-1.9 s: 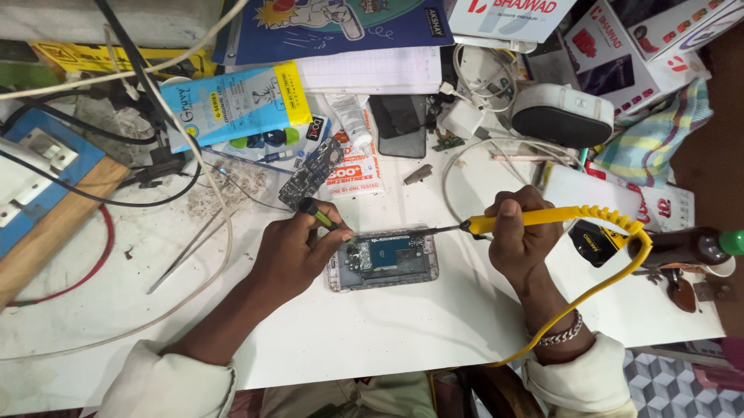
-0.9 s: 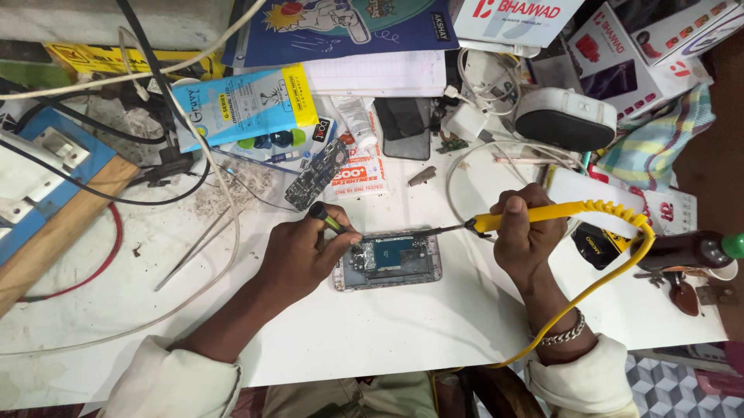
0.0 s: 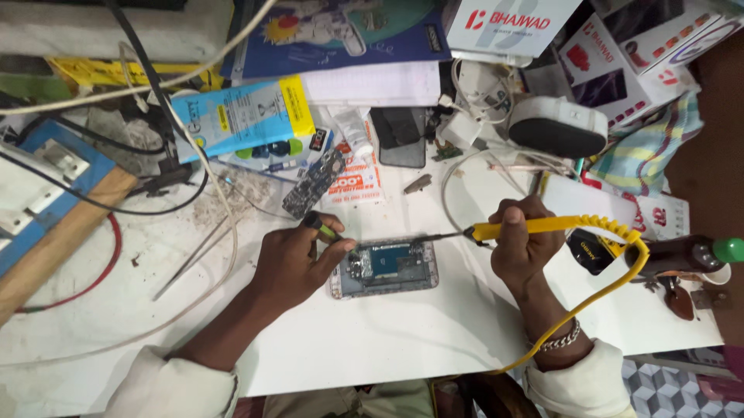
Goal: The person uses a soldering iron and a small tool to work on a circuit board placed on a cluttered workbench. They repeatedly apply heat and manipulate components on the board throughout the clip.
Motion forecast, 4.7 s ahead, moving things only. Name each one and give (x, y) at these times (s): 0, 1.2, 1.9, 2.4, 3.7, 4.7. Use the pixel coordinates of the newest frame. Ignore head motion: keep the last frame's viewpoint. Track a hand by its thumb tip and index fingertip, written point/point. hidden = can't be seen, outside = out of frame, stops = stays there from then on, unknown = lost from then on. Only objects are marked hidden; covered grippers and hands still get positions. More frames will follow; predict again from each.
yellow soldering iron: (499, 230) (498, 228) (498, 229) (498, 229) (497, 229) (500, 214)
left hand: (352, 246)/(335, 227) (338, 237)/(334, 235) (332, 231)/(332, 231) (333, 234)/(334, 235) (328, 224)/(326, 227) (342, 243)/(334, 244)
right hand: (515, 205)/(501, 221) (516, 204)/(503, 220) (515, 205)/(502, 219) (515, 204)/(504, 219) (517, 204)/(504, 219) (518, 185)/(501, 205)

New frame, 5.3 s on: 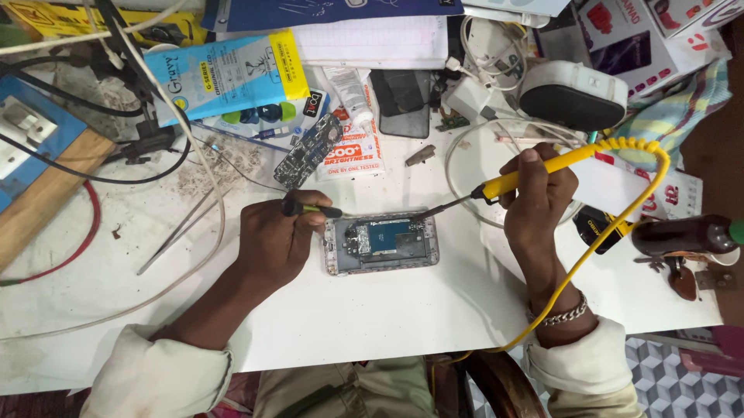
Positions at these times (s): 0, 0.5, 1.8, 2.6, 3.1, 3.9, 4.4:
yellow soldering iron: (509, 182) (508, 183) (524, 185) (566, 148) (576, 145) (558, 194) (519, 205)
black and green screwdriver: (313, 209) (311, 211) (306, 208) (289, 194) (295, 196) (294, 206) (324, 213)
left hand: (322, 209)/(325, 203) (325, 209)/(325, 193) (323, 208)/(317, 198) (301, 195)/(297, 177) (306, 202)/(304, 204) (308, 209)/(304, 198) (334, 216)/(330, 207)
right hand: (531, 150)/(508, 177) (531, 152)/(506, 179) (556, 159)/(527, 172) (625, 142)/(582, 140) (628, 144)/(582, 144) (634, 168)/(565, 191) (552, 179)/(516, 194)

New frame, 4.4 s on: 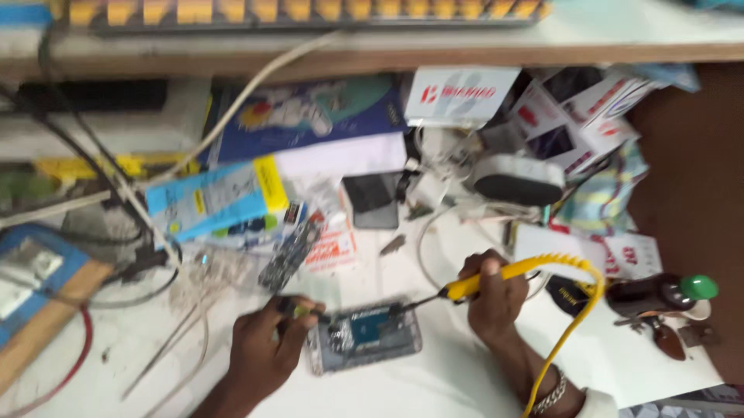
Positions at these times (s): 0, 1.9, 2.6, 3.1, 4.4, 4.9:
yellow soldering iron: (474, 283) (546, 247) (497, 255) (484, 257) (469, 269) (467, 283)
black and green screwdriver: (302, 311) hidden (302, 289) (309, 298) (306, 299) (310, 317)
left hand: (311, 314)/(307, 305) (276, 269)/(273, 261) (310, 297)/(300, 285) (320, 303)/(307, 294) (320, 304)/(303, 291) (321, 322)/(310, 309)
right hand: (495, 259)/(471, 273) (593, 224)/(551, 235) (536, 226)/(501, 242) (520, 229)/(483, 244) (498, 248)/(474, 257) (488, 269)/(469, 275)

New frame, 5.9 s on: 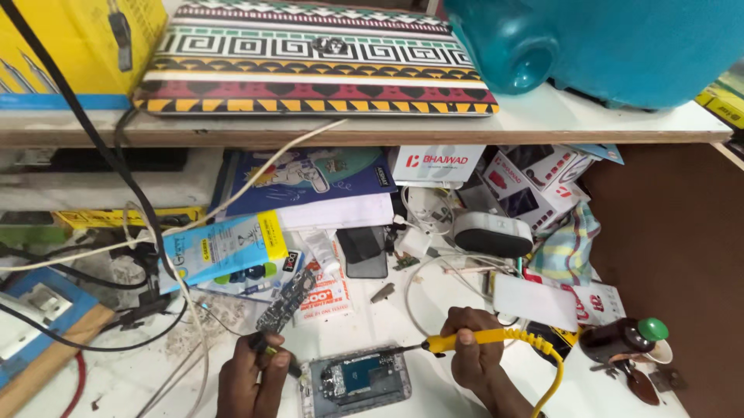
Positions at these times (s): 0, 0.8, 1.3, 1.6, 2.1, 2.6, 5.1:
yellow soldering iron: (452, 341) (438, 328) (440, 331) (439, 333) (442, 336) (439, 335) hidden
black and green screwdriver: (276, 354) (293, 353) (307, 352) (304, 353) (296, 351) (295, 350) hidden
blue circuit board: (357, 374) (357, 374) (357, 374) (349, 379) (343, 375) (343, 380) hidden
left hand: (281, 353)/(276, 340) (295, 356)/(294, 351) (312, 362)/(309, 350) (310, 360)/(305, 350) (303, 356)/(295, 348) (304, 353)/(297, 346) (336, 371)/(326, 352)
right hand: (465, 326)/(449, 329) (456, 312)/(441, 318) (459, 320)/(441, 320) (471, 329)/(443, 324) (473, 333)/(445, 327) (469, 329)/(444, 326) outside

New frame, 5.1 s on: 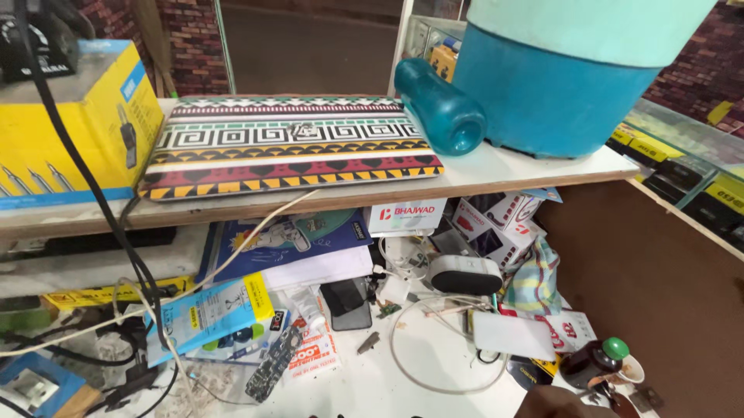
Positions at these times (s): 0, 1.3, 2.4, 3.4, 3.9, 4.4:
yellow soldering iron: hidden (431, 364) (415, 380) (404, 390) (414, 394) (421, 393)
black and green screwdriver: hidden outside (265, 417) outside outside outside
left hand: outside/(313, 403) outside/(322, 408) (284, 403)/(292, 409) outside outside outside
right hand: outside (431, 350)/(418, 358) (429, 373)/(413, 375) (407, 385)/(396, 389) (415, 389)/(404, 390) (421, 387)/(412, 386)

